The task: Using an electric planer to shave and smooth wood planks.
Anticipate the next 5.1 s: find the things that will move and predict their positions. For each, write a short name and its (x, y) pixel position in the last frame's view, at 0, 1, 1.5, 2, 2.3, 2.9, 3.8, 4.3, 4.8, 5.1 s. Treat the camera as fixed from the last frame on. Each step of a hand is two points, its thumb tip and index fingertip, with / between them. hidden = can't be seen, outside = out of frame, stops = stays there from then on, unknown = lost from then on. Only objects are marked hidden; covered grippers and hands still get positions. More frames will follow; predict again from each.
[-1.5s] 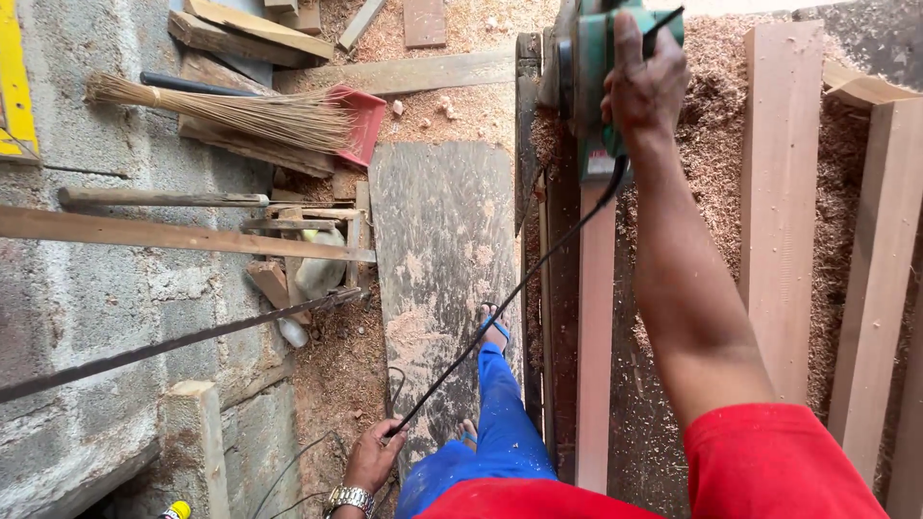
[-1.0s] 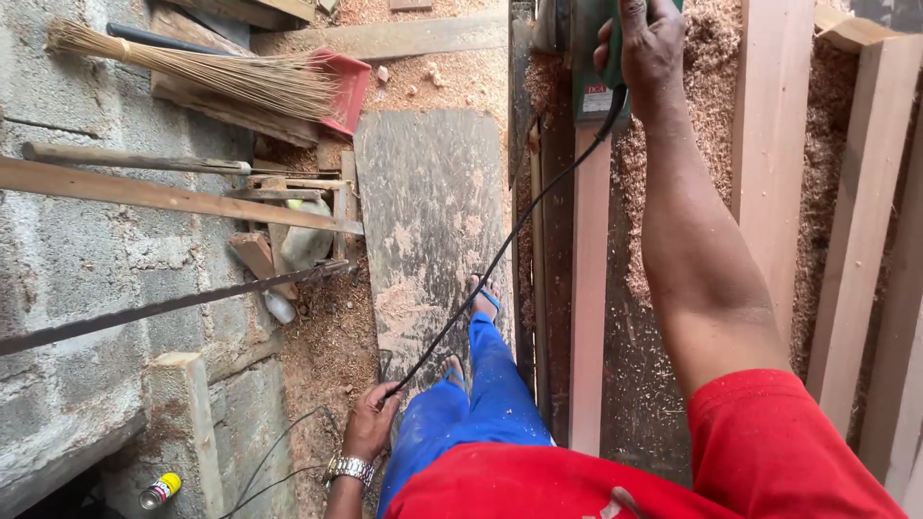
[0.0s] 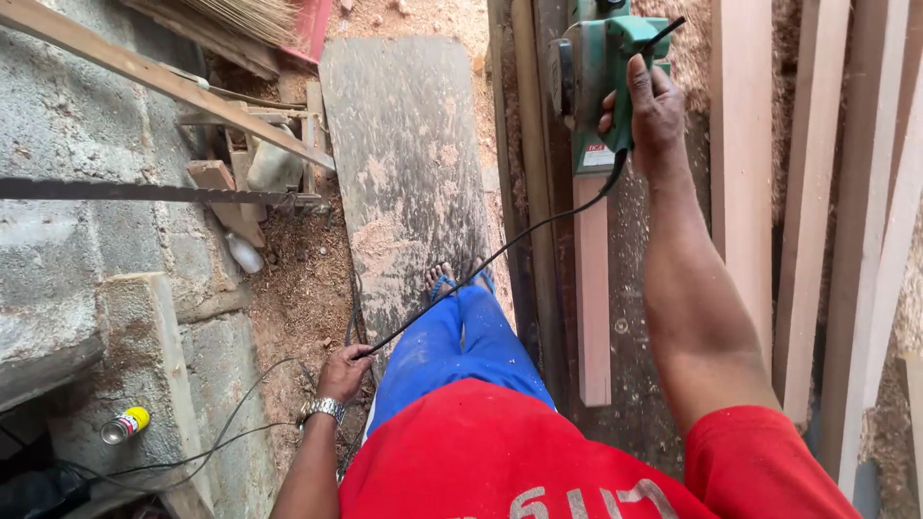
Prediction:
green electric planer: (609, 75) (637, 409) (632, 454) (629, 420) (638, 413) (644, 337) (620, 139) (620, 44) outside outside
black power cord: (490, 259) (473, 401) (468, 419) (475, 418) (482, 414) (487, 392) (482, 351) (497, 331) (504, 264) (493, 181)
left hand: (372, 356)/(372, 348) (387, 427)/(393, 417) (405, 422)/(413, 414) (402, 426)/(408, 418) (404, 424)/(407, 416) (403, 398)/(411, 388) (368, 329)/(378, 328) (368, 323)/(377, 320) (374, 327)/(382, 326) (378, 321)/(385, 316)
right hand: (639, 58)/(625, 80) (644, 450)/(631, 442) (631, 516)/(624, 500) (625, 477)/(633, 448) (632, 461)/(641, 427) (639, 368)/(647, 348) (619, 172)/(630, 167) (618, 59)/(637, 67) outside outside

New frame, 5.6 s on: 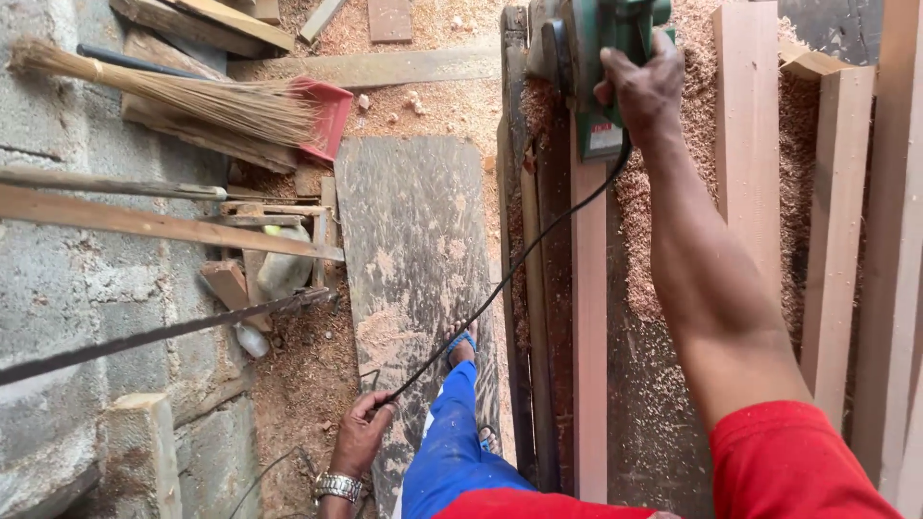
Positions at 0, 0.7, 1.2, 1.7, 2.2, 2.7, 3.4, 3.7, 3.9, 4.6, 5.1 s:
green electric planer: (606, 50) (629, 356) outside outside (612, 502) (604, 408) (596, 290) (599, 247) (601, 220) (593, 88) (606, 49)
black power cord: (508, 274) (504, 423) (503, 497) (500, 509) (500, 501) (506, 473) (520, 439) (530, 420) (540, 402) (539, 309) (546, 282)
left hand: (392, 408)/(395, 396) (369, 440)/(376, 429) (386, 478)/(393, 472) (394, 490)/(401, 484) (397, 495)/(403, 487) (388, 480)/(393, 477) (390, 460)/(395, 456) (400, 452)/(404, 446) (406, 449)/(411, 443) (429, 432)/(434, 427) (441, 441)/(436, 427)
right hand: (606, 47)/(620, 40) (615, 398)/(625, 381) outside outside outside (603, 445)/(610, 447) (597, 322)/(606, 328) (602, 270)/(611, 276) (604, 241)/(612, 247) (606, 90)/(616, 99) (614, 24)/(636, 24)

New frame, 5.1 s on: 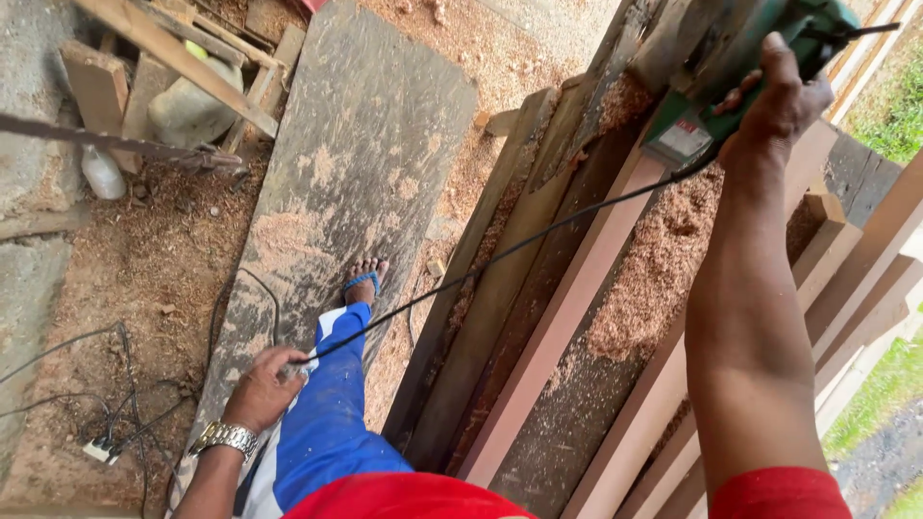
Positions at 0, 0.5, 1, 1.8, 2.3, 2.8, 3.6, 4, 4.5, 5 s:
green electric planer: (743, 61) (741, 233) (587, 441) outside outside outside (547, 447) (578, 391) (616, 332) (657, 259)
black power cord: (498, 255) (450, 302) (386, 384) (338, 400) (337, 391) (327, 373) (331, 345) (333, 334) (337, 328) (341, 329)
left hand: (302, 375)/(302, 357) (229, 335)/(210, 348) (217, 349)/(194, 362) (212, 379)/(185, 387) (216, 372)/(186, 379) (214, 368)/(183, 377) (213, 349)/(185, 362) (216, 336)/(187, 351) (220, 321)/(191, 336) (228, 308)/(202, 327)
right hand: (777, 40)/(789, 55) (731, 270)/(728, 277) (581, 479)/(581, 481) outside outside outside (516, 471)/(519, 471) (547, 415)/(548, 418) (588, 355)/(588, 360) (632, 278)/(631, 282)

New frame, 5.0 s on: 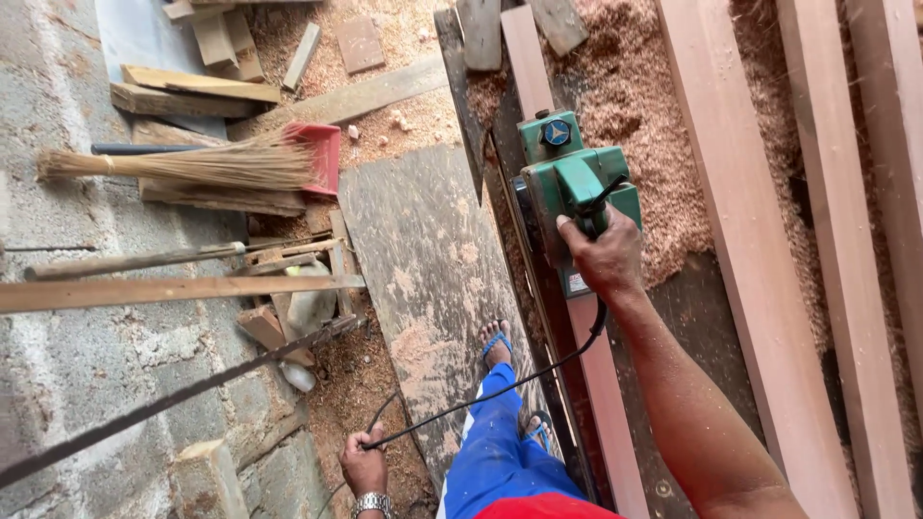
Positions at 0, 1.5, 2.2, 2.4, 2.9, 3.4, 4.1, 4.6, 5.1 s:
green electric planer: (571, 190) (605, 141) outside outside outside outside outside outside outside
black power cord: (490, 396) (445, 366) (422, 362) stops
narrow pinkish wood plank: (587, 317) (587, 317) (587, 317) (587, 317) (582, 345) (606, 395) (593, 334) (603, 319) (589, 300)
left hand: (378, 425)/(371, 446) (372, 439)/(366, 449) (586, 422)/(550, 387) (648, 463)/(572, 407) (586, 497)/(578, 442) outside/(606, 500) (626, 451)/(568, 402) (635, 423)/(581, 376) (627, 425)/(570, 372)
right hand: (562, 220)/(573, 222) (590, 190)/(606, 185) outside outside outside outside outside outside outside

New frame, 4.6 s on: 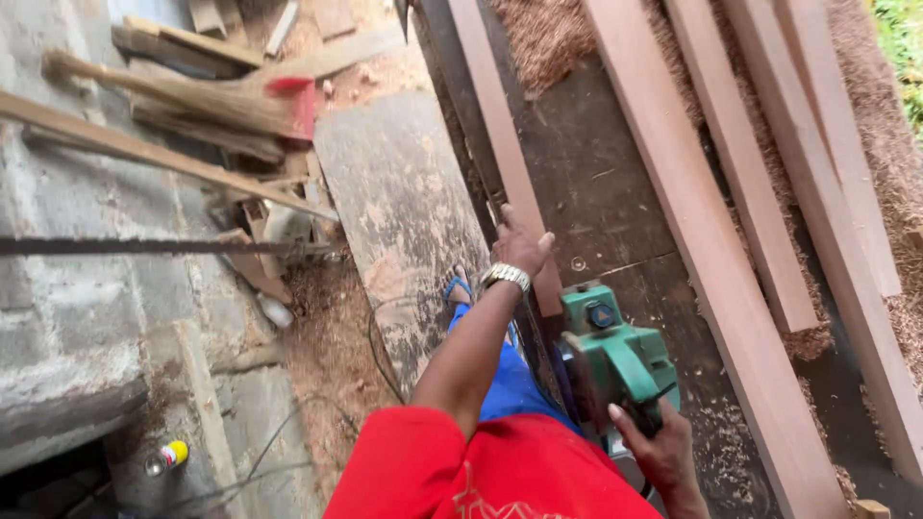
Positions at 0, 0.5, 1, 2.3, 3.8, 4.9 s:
green electric planer: (617, 365) (622, 359) (574, 346) (533, 270) (469, 87) outside
narrow pinkish wood plank: (500, 130) (484, 111) (488, 161) stops
left hand: (552, 236)/(499, 203) (545, 242)/(489, 204) (485, 319)/(479, 313) (522, 246)/(502, 223) (425, 88)/(415, 70) (370, 219)/(372, 217)
right hand: (614, 411)/(626, 408) (618, 405)/(628, 400) (576, 407)/(589, 401) (513, 311)/(524, 305) (456, 110)/(469, 117) outside

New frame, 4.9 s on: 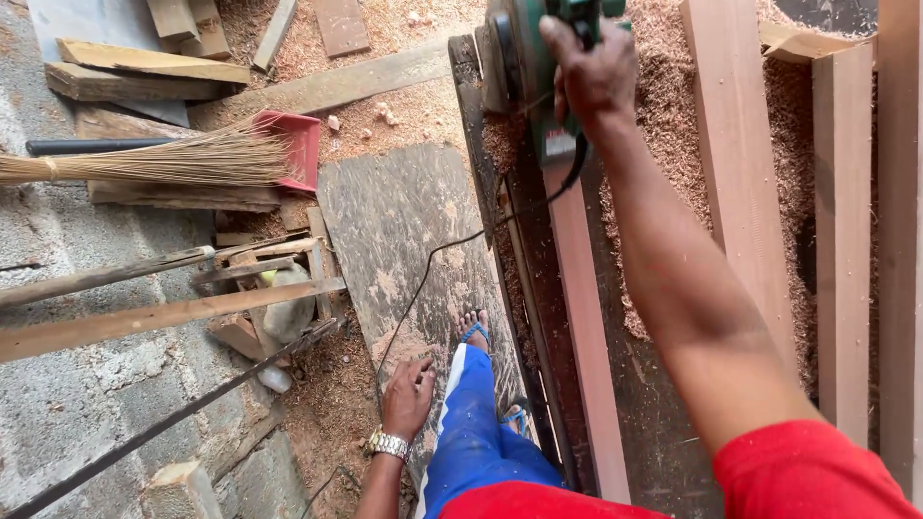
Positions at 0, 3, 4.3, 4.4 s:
green electric planer: (548, 58) outside outside outside
black power cord: (440, 248) (440, 248) (440, 248) (501, 378)
narrow pinkish wood plank: (581, 281) (632, 288) (576, 157) (576, 157)
left hand: (429, 374)/(428, 360) (647, 206)/(594, 170) (566, 517)/(570, 495) outside/(582, 508)
right hand: (549, 21)/(563, 53) outside outside outside

